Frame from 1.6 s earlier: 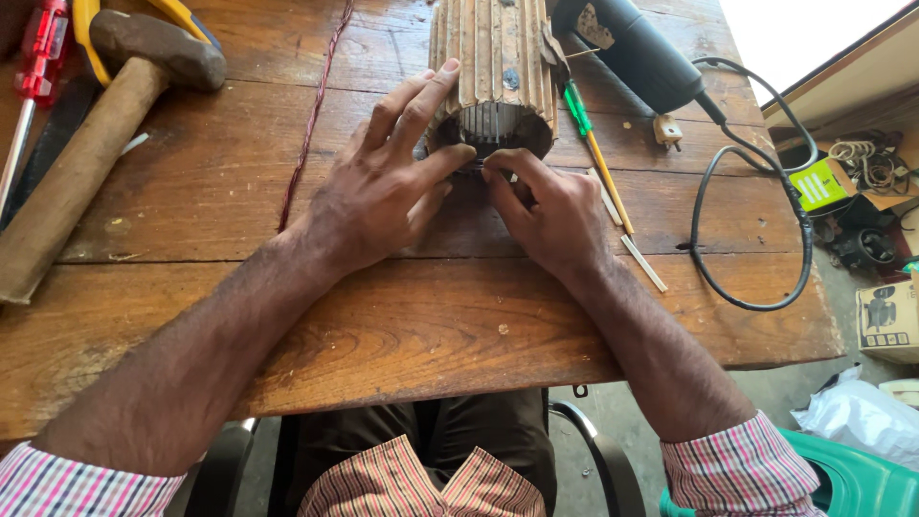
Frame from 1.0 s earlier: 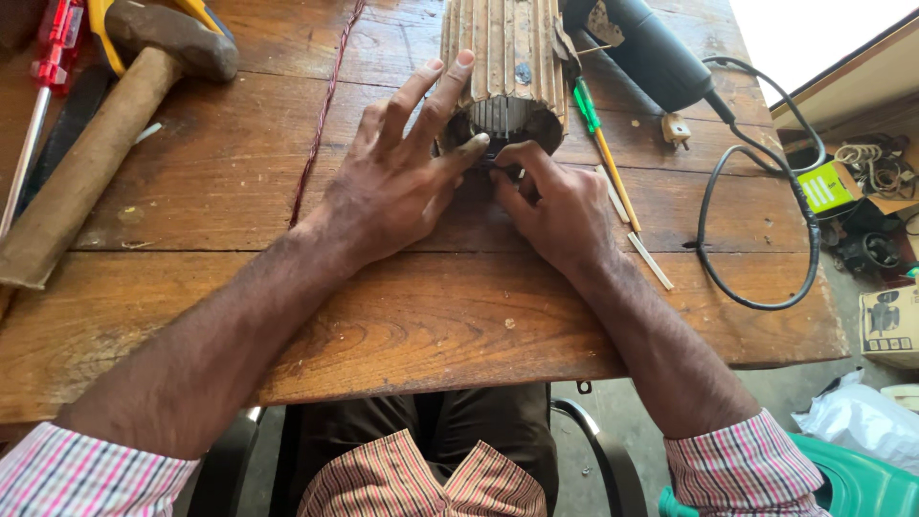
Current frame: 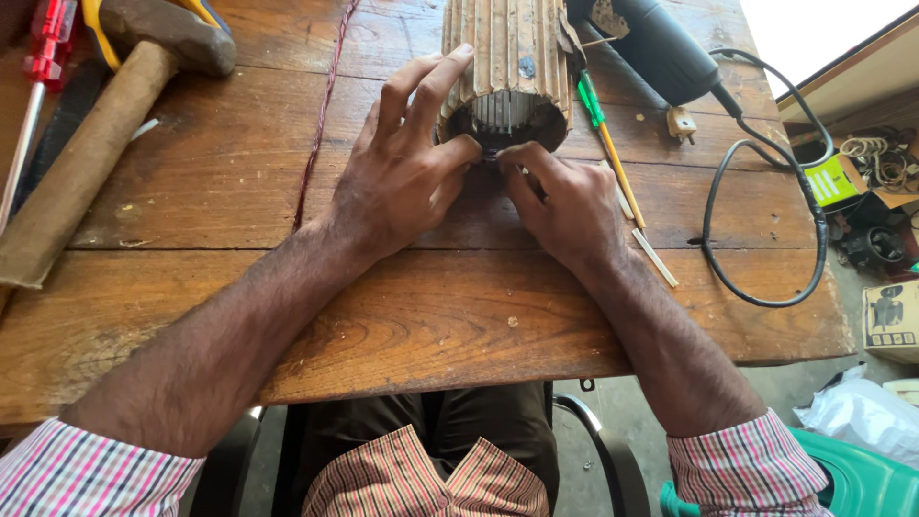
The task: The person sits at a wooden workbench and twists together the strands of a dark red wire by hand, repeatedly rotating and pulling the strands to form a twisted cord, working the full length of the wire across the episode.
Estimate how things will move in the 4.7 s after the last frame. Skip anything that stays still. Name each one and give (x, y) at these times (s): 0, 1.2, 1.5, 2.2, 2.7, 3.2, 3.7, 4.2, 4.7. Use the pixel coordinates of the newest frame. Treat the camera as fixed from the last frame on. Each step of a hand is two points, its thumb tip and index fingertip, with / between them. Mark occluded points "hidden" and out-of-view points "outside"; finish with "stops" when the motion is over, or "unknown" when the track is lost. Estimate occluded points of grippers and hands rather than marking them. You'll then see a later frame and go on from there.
thin dark red wire strands: (488, 157) (498, 185) (502, 241) (500, 166) (496, 129) (391, 132) (415, 175) (408, 151) (418, 145)
left hand: (458, 163)/(455, 156) (490, 207)/(475, 201) (497, 239)/(455, 249) (467, 143)/(441, 134) (462, 111)/(423, 111) (364, 57)/(403, 93) (415, 100)/(433, 135) (416, 103)/(429, 135) (421, 105)/(434, 139)
right hand: (505, 170)/(507, 156) (488, 206)/(518, 200) (490, 245)/(528, 231) (520, 194)/(530, 177) (518, 167)/(521, 149) (482, 192)/(484, 173) (491, 171)/(500, 155) (472, 171)/(489, 152) (483, 172)/(495, 168)

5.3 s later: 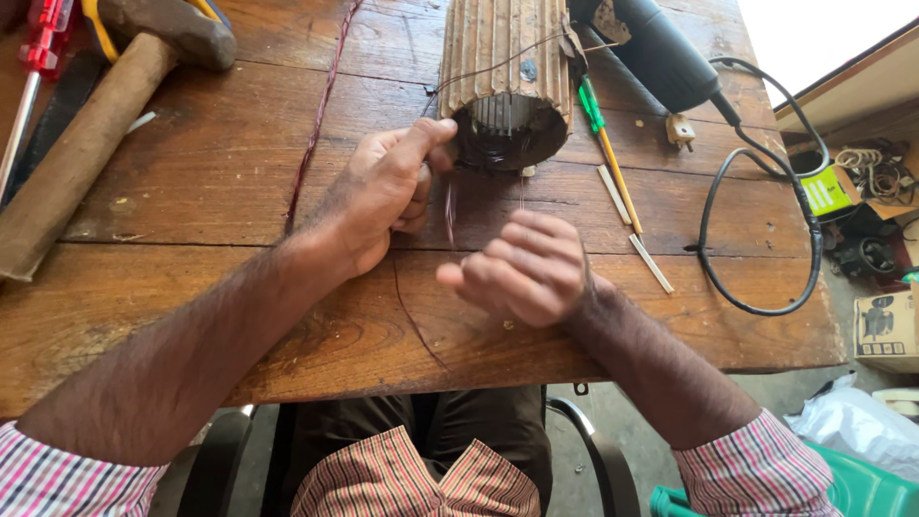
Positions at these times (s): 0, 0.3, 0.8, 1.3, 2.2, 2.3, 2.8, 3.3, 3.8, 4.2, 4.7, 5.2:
thin dark red wire strands: (449, 213) (438, 262) (442, 148) (396, 147) (372, 156) (364, 160) (363, 162) (410, 172) (406, 180) (404, 182) (397, 175) (411, 180)
left hand: (441, 124)/(441, 164) (429, 103)/(420, 147) (387, 88)/(429, 106) (375, 70)/(403, 110) (262, 20)/(308, 49) outside/(270, 27) outside/(269, 17) (372, 89)/(412, 95) (354, 78)/(389, 89) (329, 61)/(368, 82) (318, 53)/(360, 71) (358, 77)/(399, 98)
right hand: (439, 272)/(477, 273) (461, 350)/(496, 315) (427, 199)/(458, 179) (413, 177)/(409, 139) (400, 191)/(404, 176) (397, 196)/(398, 183) (404, 211)/(412, 204) (403, 205)/(434, 185) (416, 208)/(427, 195) (410, 212)/(429, 201) (405, 210)/(418, 203) (416, 193)/(438, 187)

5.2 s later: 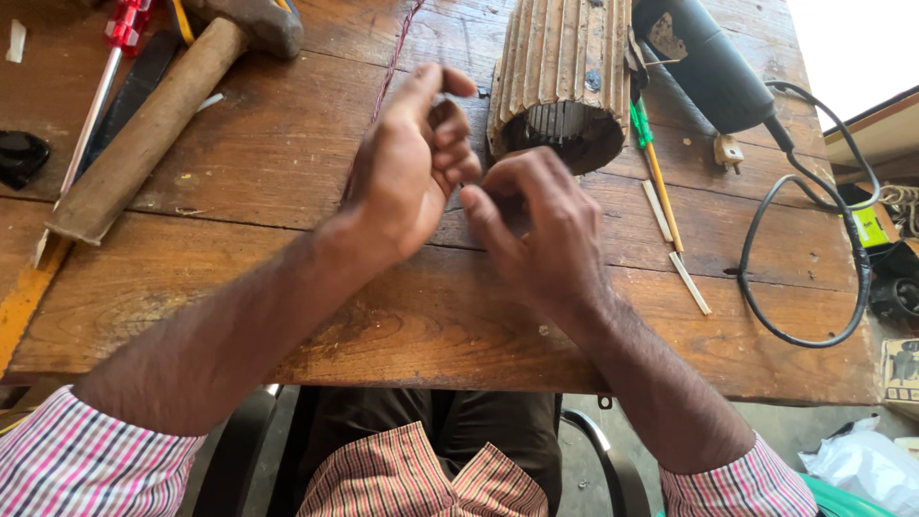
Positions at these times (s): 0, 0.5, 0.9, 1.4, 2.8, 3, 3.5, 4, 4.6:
thin dark red wire strands: (467, 180) (495, 162) (491, 157) (492, 162) (496, 159) (498, 166) (507, 165) (512, 157) (487, 139)
left hand: (426, 73)/(463, 96) (486, 120)/(505, 142) (484, 121)/(524, 139) (493, 106)/(530, 93) (511, 124)/(500, 43) (515, 129)/(521, 36) (527, 133)/(541, 69) (511, 125)/(512, 42) (474, 68)/(481, 76)
right hand: (472, 193)/(493, 189) (483, 175)/(512, 157) (490, 178)/(502, 169) (491, 180)/(490, 170) (506, 178)/(495, 177) (506, 184)/(491, 188) (509, 183)/(500, 187) (518, 175)/(501, 177) (499, 170)/(474, 169)

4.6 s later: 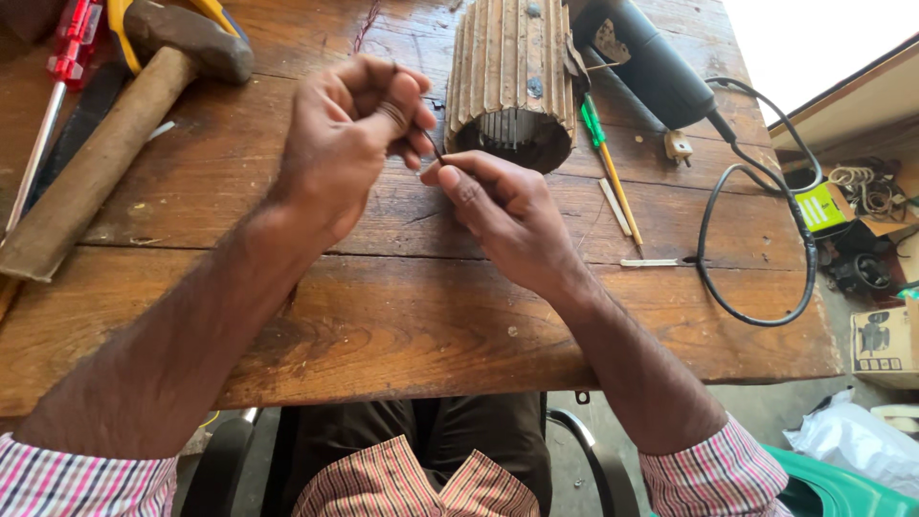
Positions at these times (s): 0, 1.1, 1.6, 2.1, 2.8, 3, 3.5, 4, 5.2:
thin dark red wire strands: (434, 148) (382, 105) (401, 117) (390, 142) (412, 149) (413, 121) (433, 130) (423, 159) (401, 137)
left hand: (414, 82)/(423, 89) (305, 35)/(305, 33) (319, 21)/(330, 43) (354, 38)/(358, 55) (383, 57)/(385, 64) (367, 33)/(372, 36) (399, 51)/(407, 55) (408, 72)/(419, 71) (347, 46)/(363, 55)
right hand: (446, 177)/(425, 178) (479, 160)/(464, 157) (457, 174)/(469, 133) (420, 213)/(424, 170) (461, 186)/(438, 153) (481, 177)/(460, 128) (507, 167)/(479, 174) (488, 194)/(471, 193) (486, 177)/(457, 168)

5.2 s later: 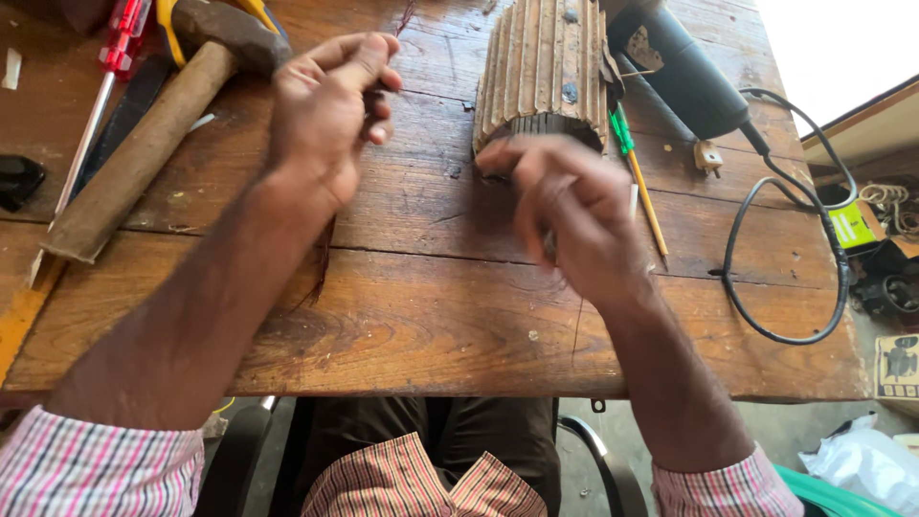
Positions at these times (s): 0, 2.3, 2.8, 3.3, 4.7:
thin dark red wire strands: (431, 132) (395, 133) (397, 152) (403, 139) (433, 200)
right hand: (518, 175)/(487, 166) (496, 204)/(479, 197) (498, 209)/(478, 212) (465, 203)/(446, 178) (457, 225)/(450, 215)

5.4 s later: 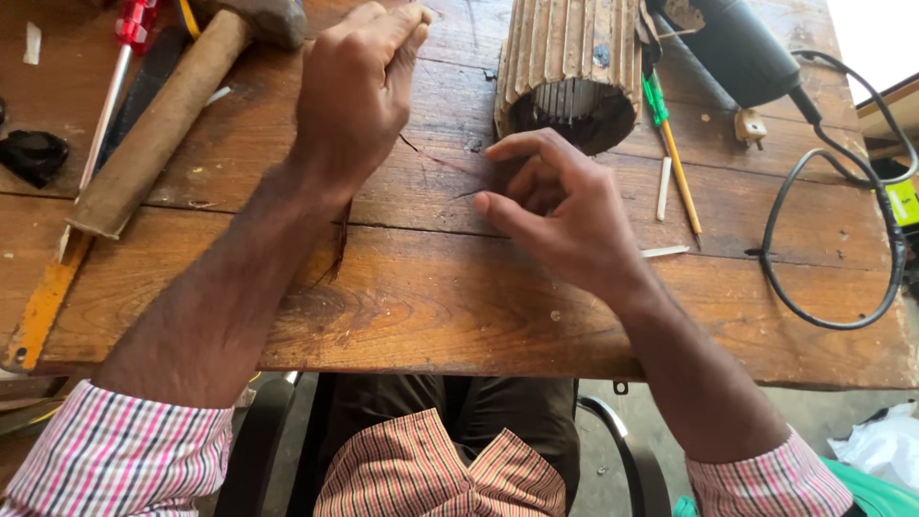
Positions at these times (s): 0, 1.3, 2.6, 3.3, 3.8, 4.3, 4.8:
thin dark red wire strands: (438, 161) (400, 156) (456, 33) (468, 84) (454, 91) (424, 107) (434, 76)
left hand: (417, 28)/(424, 19) outside outside outside/(410, 4) outside outside outside
right hand: (488, 191)/(491, 169) (490, 243)/(464, 245) (545, 140)/(519, 146) (532, 151)/(540, 131) (509, 170)/(496, 170) (494, 201)/(477, 205) (536, 152)/(568, 106)

